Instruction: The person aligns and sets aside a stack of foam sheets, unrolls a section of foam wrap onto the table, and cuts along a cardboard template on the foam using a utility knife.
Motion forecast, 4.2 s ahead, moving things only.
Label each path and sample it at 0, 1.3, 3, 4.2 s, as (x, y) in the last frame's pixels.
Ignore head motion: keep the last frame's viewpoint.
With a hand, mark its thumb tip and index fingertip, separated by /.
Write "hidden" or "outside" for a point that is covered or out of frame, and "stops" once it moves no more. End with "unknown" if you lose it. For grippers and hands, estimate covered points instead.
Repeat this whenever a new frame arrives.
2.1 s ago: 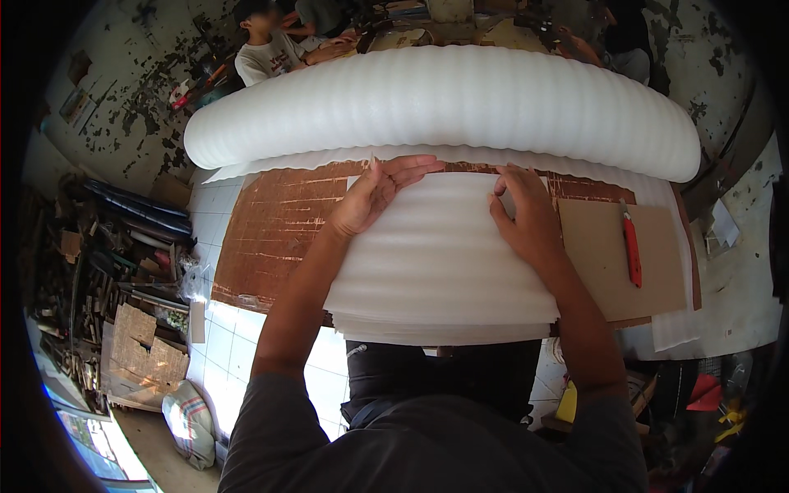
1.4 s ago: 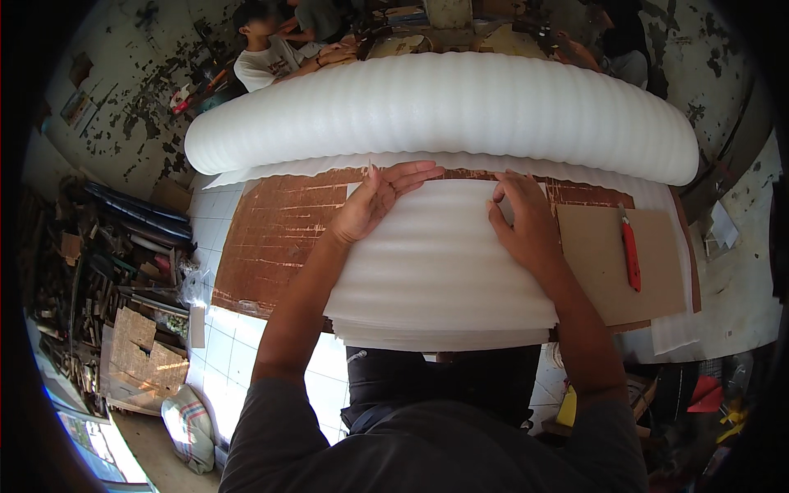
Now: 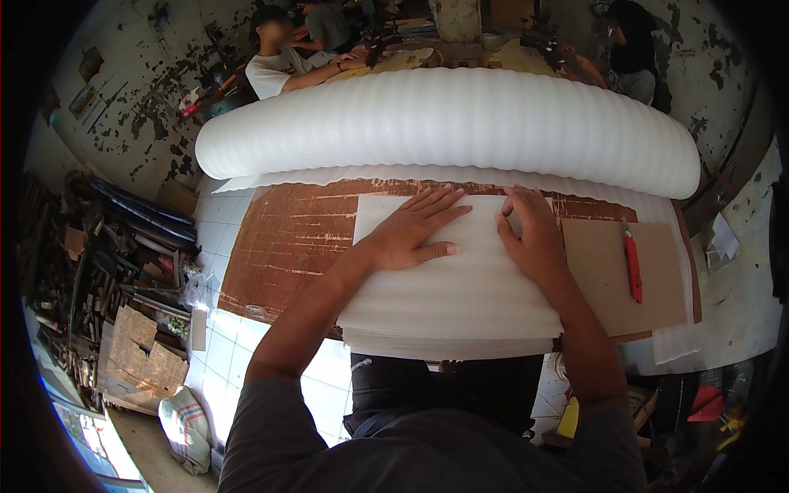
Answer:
left hand: (455, 251)/(469, 205) (457, 245)/(465, 199) (449, 223)/(440, 194) (448, 221)/(442, 191)

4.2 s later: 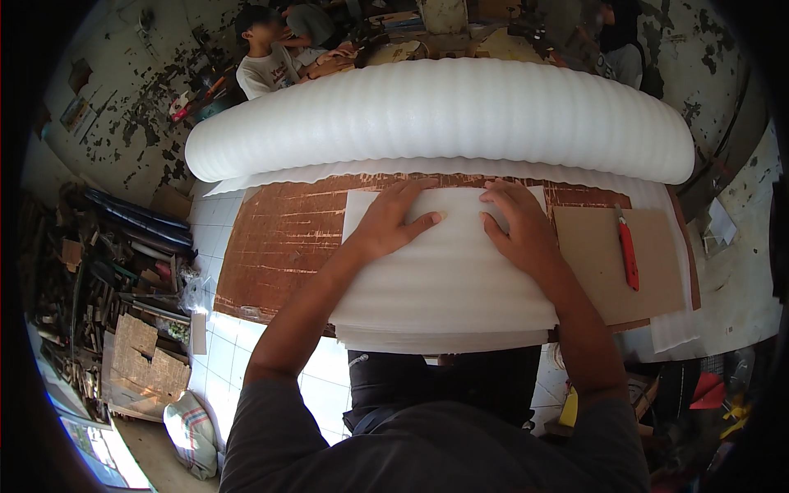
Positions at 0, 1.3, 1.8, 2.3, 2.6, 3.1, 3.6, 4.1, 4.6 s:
left hand: (436, 214)/(430, 184) (432, 221)/(438, 192) (429, 216)/(434, 206) (424, 204)/(419, 202) (417, 198)/(409, 205) (411, 193)/(402, 199) stops
right hand: (487, 216)/(489, 199) (487, 219)/(484, 197) (490, 215)/(488, 206) (495, 213)/(495, 209) (499, 210)/(500, 207) (501, 210)/(507, 212) stops

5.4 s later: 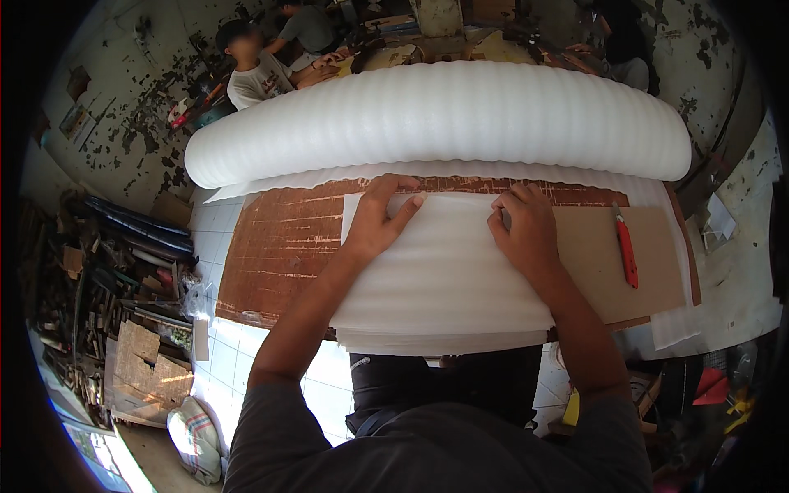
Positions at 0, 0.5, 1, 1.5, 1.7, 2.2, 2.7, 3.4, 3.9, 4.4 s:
left hand: (414, 197)/(412, 189) (318, 160)/(367, 142) (315, 165)/(360, 134) (358, 167)/(401, 159) (419, 210)/(423, 183) (433, 220)/(430, 187) stops
right hand: (497, 212)/(502, 212) (498, 211)/(501, 208) (497, 210)/(498, 204) (491, 208)/(487, 178) (480, 219)/(474, 191) (479, 217)/(480, 193) stops

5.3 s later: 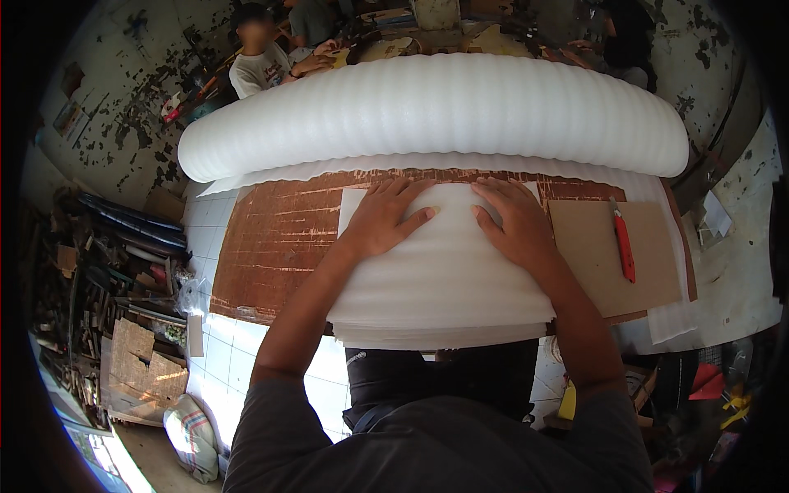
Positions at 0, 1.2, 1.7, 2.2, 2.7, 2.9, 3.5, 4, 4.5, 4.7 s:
stack of white foam sheets: (440, 263) (439, 259) (438, 256) (445, 257) (437, 259) (440, 259) (446, 234) (449, 223) (452, 229) (443, 237)
left hand: (430, 213)/(428, 179) (357, 227)/(338, 190) (345, 288)/(344, 264) (352, 292)/(353, 267) (342, 290)/(348, 275) (352, 300)/(355, 282) (357, 300)/(339, 267) (375, 285)/(360, 261) (382, 291)/(364, 264) (366, 282)/(352, 256)
right hand: (478, 210)/(478, 185) (558, 227)/(560, 201) (551, 281)/(555, 248) (559, 278)/(555, 252) (555, 271)/(544, 253) (548, 281)/(538, 252) (545, 281)/(559, 240) (535, 277)/(544, 251) (536, 276)/(549, 249) (541, 274)/(553, 243)

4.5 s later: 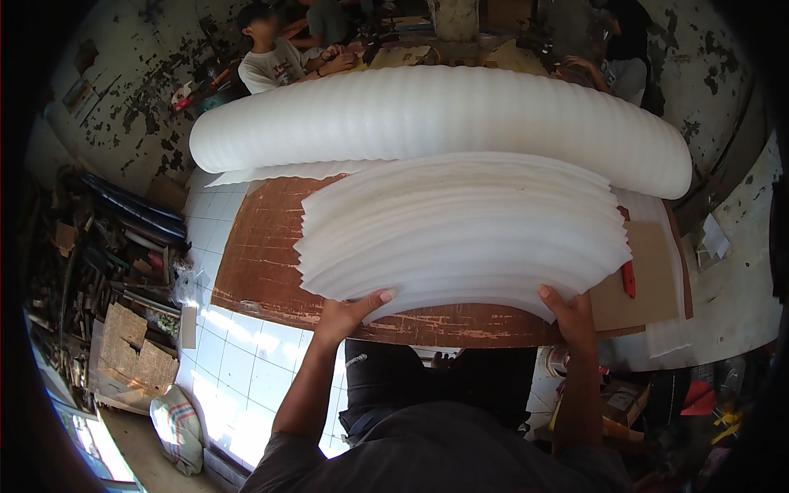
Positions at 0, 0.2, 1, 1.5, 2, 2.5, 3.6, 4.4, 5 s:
stack of white foam sheets: (462, 237) (454, 243) (444, 268) (445, 266) (445, 266) (364, 260) (308, 254) stops
red utility knife: (629, 276) (629, 276) (629, 276) (629, 276) (629, 276) (629, 276) (630, 250) (649, 250) (653, 213)
left hand: (391, 292)/(373, 265) (377, 282)/(363, 256) (359, 266)/(355, 251) (361, 264)/(358, 253) (360, 266)/(360, 254) (279, 264)/(279, 253) (224, 271)/(220, 265) (212, 274)/(222, 263) (216, 277)/(227, 268)
right hand: (542, 286)/(554, 261) (547, 284)/(559, 256) (538, 270)/(537, 257) (536, 270)/(533, 262) (541, 270)/(534, 260) (544, 269)/(536, 257) (621, 276)/(637, 260) (664, 258)/(663, 257) (659, 193)/(655, 195)

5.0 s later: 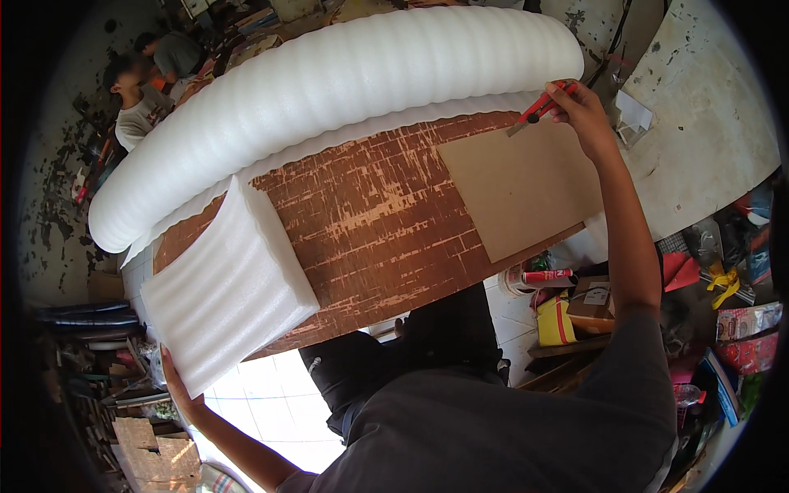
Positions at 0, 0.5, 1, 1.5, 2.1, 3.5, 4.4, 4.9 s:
red utility knife: (542, 106) (551, 91) (550, 94) (563, 95) (597, 96) (611, 133) (647, 135) hidden
single white foam sheet: (552, 116) (552, 116) (552, 116) (552, 116) (552, 116) (602, 171) (606, 153) (616, 117)
right hand: (548, 85)/(546, 89) (570, 73)/(565, 77) (566, 76)/(560, 81) (578, 76)/(575, 83) (609, 77)/(607, 85) (599, 143)/(609, 144) (638, 133)/(646, 137) (693, 132)/(699, 125)

